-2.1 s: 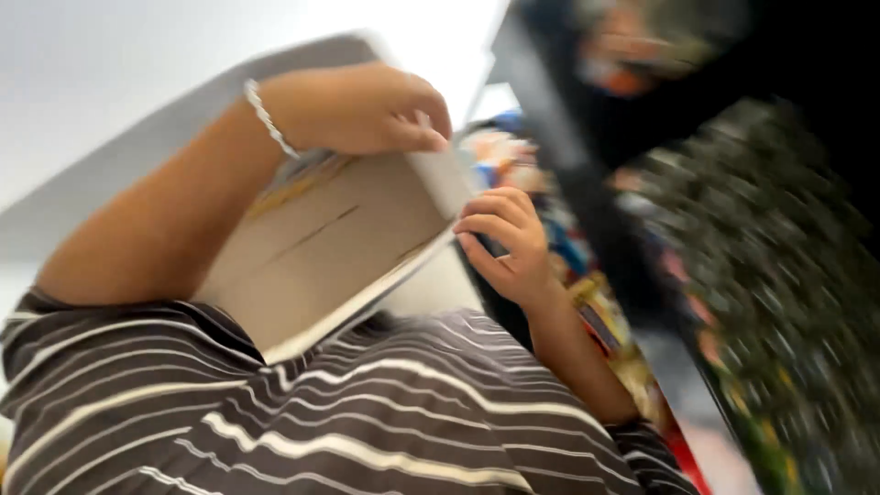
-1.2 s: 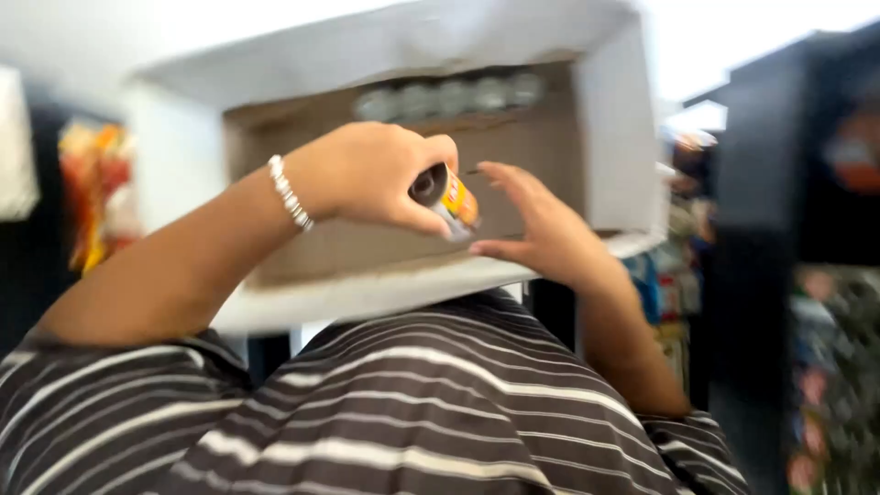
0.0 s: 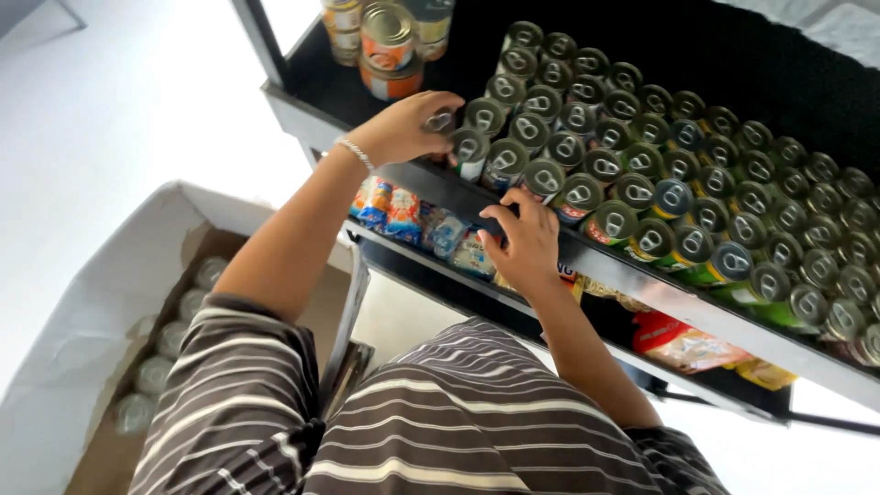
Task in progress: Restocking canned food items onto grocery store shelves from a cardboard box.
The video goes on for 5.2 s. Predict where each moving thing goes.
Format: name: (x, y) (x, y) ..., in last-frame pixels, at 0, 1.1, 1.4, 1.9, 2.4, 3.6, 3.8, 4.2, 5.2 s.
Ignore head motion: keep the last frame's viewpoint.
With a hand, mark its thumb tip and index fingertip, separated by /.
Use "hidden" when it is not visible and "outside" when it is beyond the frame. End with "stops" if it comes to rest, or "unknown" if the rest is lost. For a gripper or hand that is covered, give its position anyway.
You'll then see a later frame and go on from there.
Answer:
small orange and white can: (439, 127) (429, 134) (419, 136) (419, 136) (419, 136) (419, 136) (419, 136) (417, 143) (518, 166)
multipack of five cans: (172, 341) (172, 341) (172, 340) (172, 339) (183, 327) (447, 32) (448, 32) (445, 34) (457, 62)
left hand: (443, 148)/(462, 106) (430, 160)/(445, 101) (303, 220)/(299, 178) (177, 381)/(131, 342) (173, 361)/(146, 341) (456, 7)/outside (458, 9)/outside (454, 16)/outside (465, 55)/(460, 25)
right hand: (480, 238)/(485, 218) (439, 218)/(445, 189) (376, 260)/(372, 236) (254, 369)/(258, 339) (264, 355)/(271, 331) (463, 204)/(473, 164) (432, 189)/(444, 135) (414, 191)/(423, 147) (521, 165)/(557, 141)

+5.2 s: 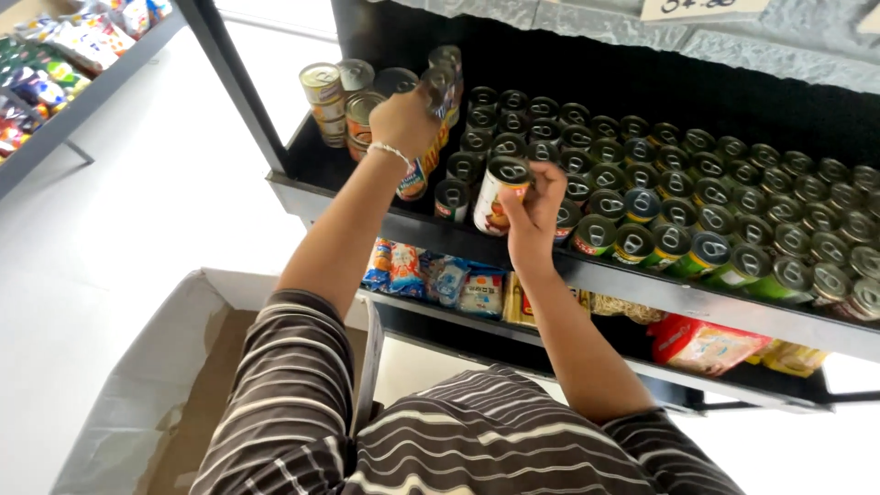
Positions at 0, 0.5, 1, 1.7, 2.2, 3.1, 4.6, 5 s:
small orange and white can: (502, 195) (492, 214) (438, 198) (391, 186) (377, 189) stops
left hand: (438, 116)/(429, 94) (445, 145)/(439, 133) (452, 197)/(447, 164) (401, 207)/(403, 163) (286, 333)/(275, 289) outside outside outside
right hand: (504, 192)/(530, 166) (498, 211)/(521, 179) (430, 210)/(461, 162) (421, 230)/(420, 190) (397, 269)/(394, 243) outside outside outside

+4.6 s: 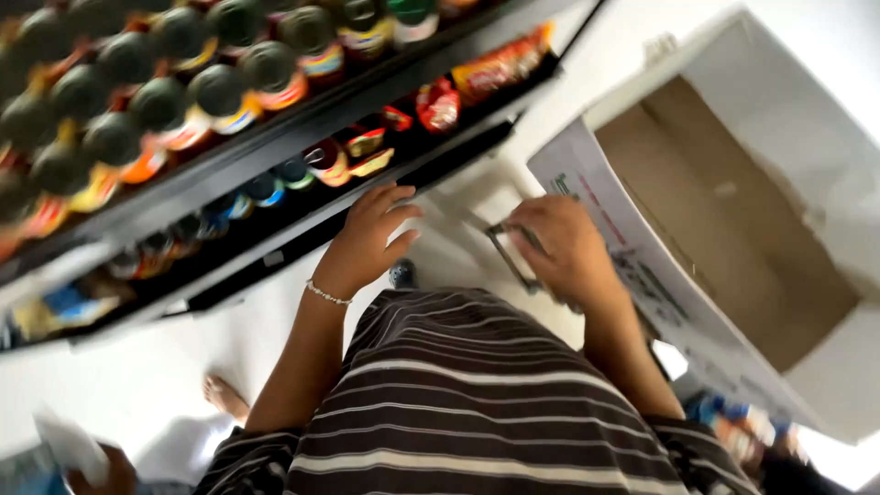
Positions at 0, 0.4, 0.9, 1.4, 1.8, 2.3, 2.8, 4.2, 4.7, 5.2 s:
white cardboard box: (715, 227) (715, 227) (710, 249) (691, 238) (722, 218) (740, 210) (751, 189) (804, 90) (806, 33) (832, 19)
metal cart with wooden slats: (523, 254) (523, 254) (566, 279) (614, 307) hidden hidden hidden hidden hidden (776, 126)
left hand: (413, 240)/(415, 217) (542, 216)/(561, 165) (650, 240)/(671, 228) (674, 219)/(683, 221) (721, 220)/(735, 220) (742, 216)/(763, 208) (778, 207)/(801, 200) (846, 127)/(862, 119) outside (809, 63)/(800, 60)
right hand: (513, 239)/(512, 224) (713, 264)/(732, 243) (730, 316)/(717, 282) (734, 299)/(728, 269) (790, 289)/(789, 261) (832, 270)/(827, 253) (850, 256)/(852, 239) outside outside outside

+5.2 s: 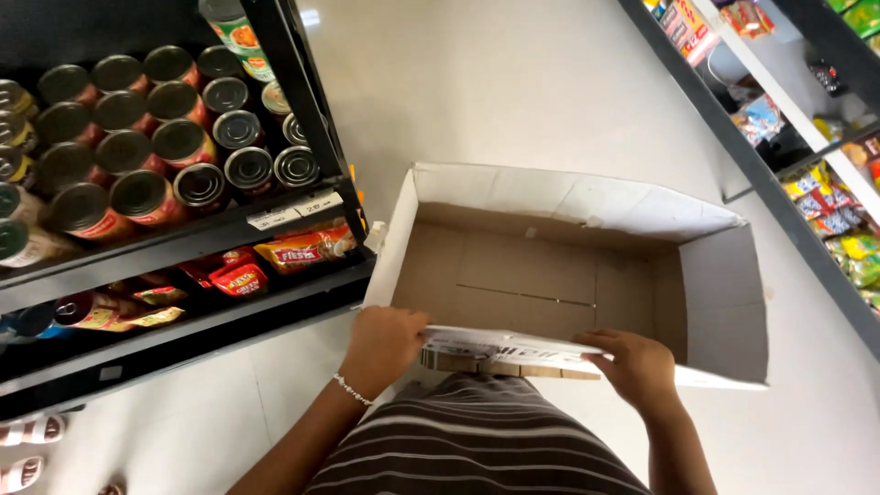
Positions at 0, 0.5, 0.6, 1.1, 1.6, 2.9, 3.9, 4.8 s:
white cardboard box: (557, 275) (549, 207) (543, 181) (533, 170) (523, 154) (481, 130) stops
metal cart with wooden slats: (502, 366) (491, 301) (498, 281) (516, 248) (514, 244) (532, 173) hidden hidden
green-label can: (230, 23) (230, 23) (230, 23) (230, 23) (230, 23) (234, 24) hidden (582, 150)
left hand: (428, 337)/(420, 332) (434, 274)/(429, 271) (440, 251)/(434, 249) (446, 235)/(444, 231) (447, 235)/(445, 224) (307, 38)/(223, 1) unknown
right hand: (582, 356)/(575, 340) (585, 273)/(586, 262) (588, 247)/(592, 236) (584, 222)/(582, 213) (579, 207)/(580, 198) (566, 119)/(554, 122) (554, 128)/(544, 128) (661, 77)/(640, 67)

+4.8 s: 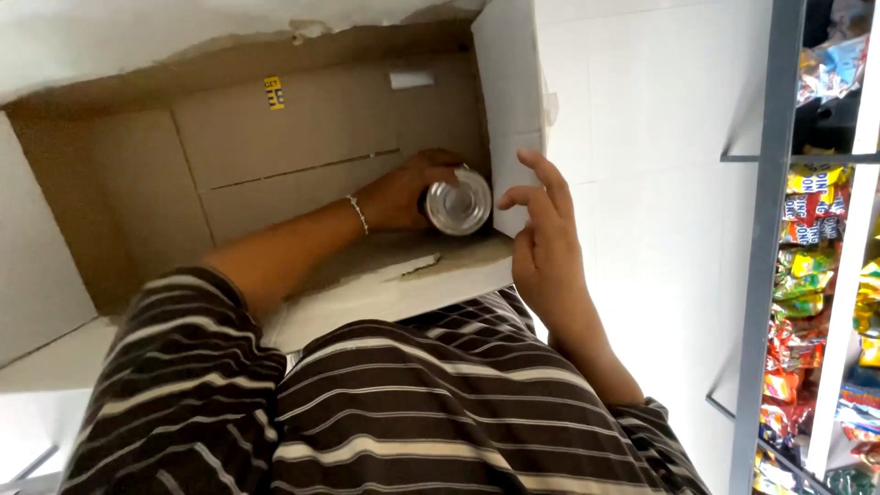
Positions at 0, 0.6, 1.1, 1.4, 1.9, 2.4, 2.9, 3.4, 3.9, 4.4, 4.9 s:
green-label can: (457, 202) (459, 210) (404, 215) (402, 209) (395, 227) stops
green-label can: outside outside outside outside outside outside outside outside outside (316, 235) (327, 244)
left hand: (446, 226)/(459, 169) (440, 251)/(456, 185) (400, 242)/(384, 214) (385, 235)/(379, 209) (337, 268)/(341, 230) outside outside outside outside (146, 364)/(135, 329) (114, 352)/(103, 322)
right hand: (535, 236)/(502, 210) (526, 229)/(500, 211) (484, 230)/(466, 232) (469, 230)/(462, 223) (435, 240)/(444, 227) (165, 342)/(160, 318) outside outside outside (314, 267)/(274, 215) (318, 266)/(299, 229)

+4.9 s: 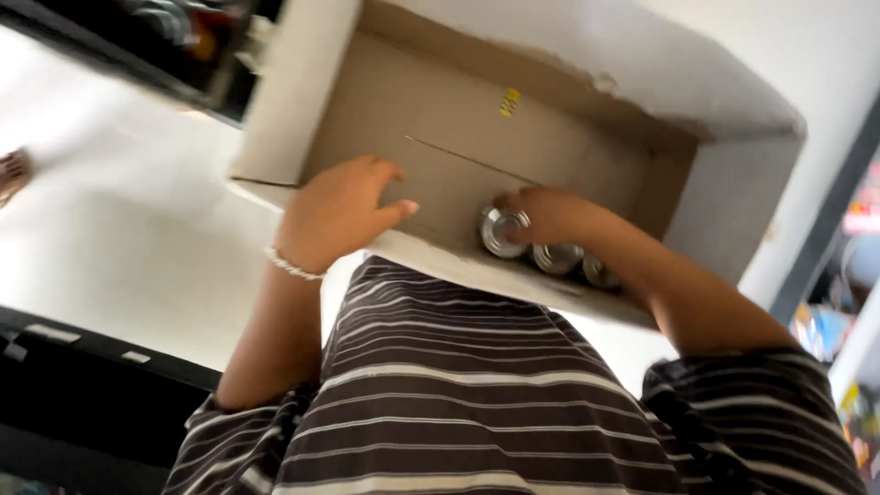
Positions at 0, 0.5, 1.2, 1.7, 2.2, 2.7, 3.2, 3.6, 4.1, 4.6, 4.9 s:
brown Alpine milk can: outside outside outside (443, 82) (412, 106) (456, 124) (471, 118) (451, 146) (452, 175) (511, 166) (586, 175)
brown Alpine milk can: outside outside outside outside outside outside outside outside (301, 199) (358, 163) (422, 196)
left hand: (409, 206)/(397, 178) (397, 198)/(388, 170) outside (440, 109)/(486, 55) (88, 112)/(72, 87) (75, 26)/outside (81, 4)/outside (14, 100)/outside (210, 205)/(303, 154) (308, 146)/(375, 140) (422, 195)/(449, 158)
right hand: (506, 240)/(497, 204) (511, 236)/(502, 201) (530, 200)/(524, 171) (543, 162)/(482, 117) (421, 112)/(356, 96) (470, 116)/(416, 103) (505, 119)/(447, 94) (479, 158)/(414, 128) (445, 221)/(394, 166) (549, 193)/(479, 145) (604, 203)/(587, 146)

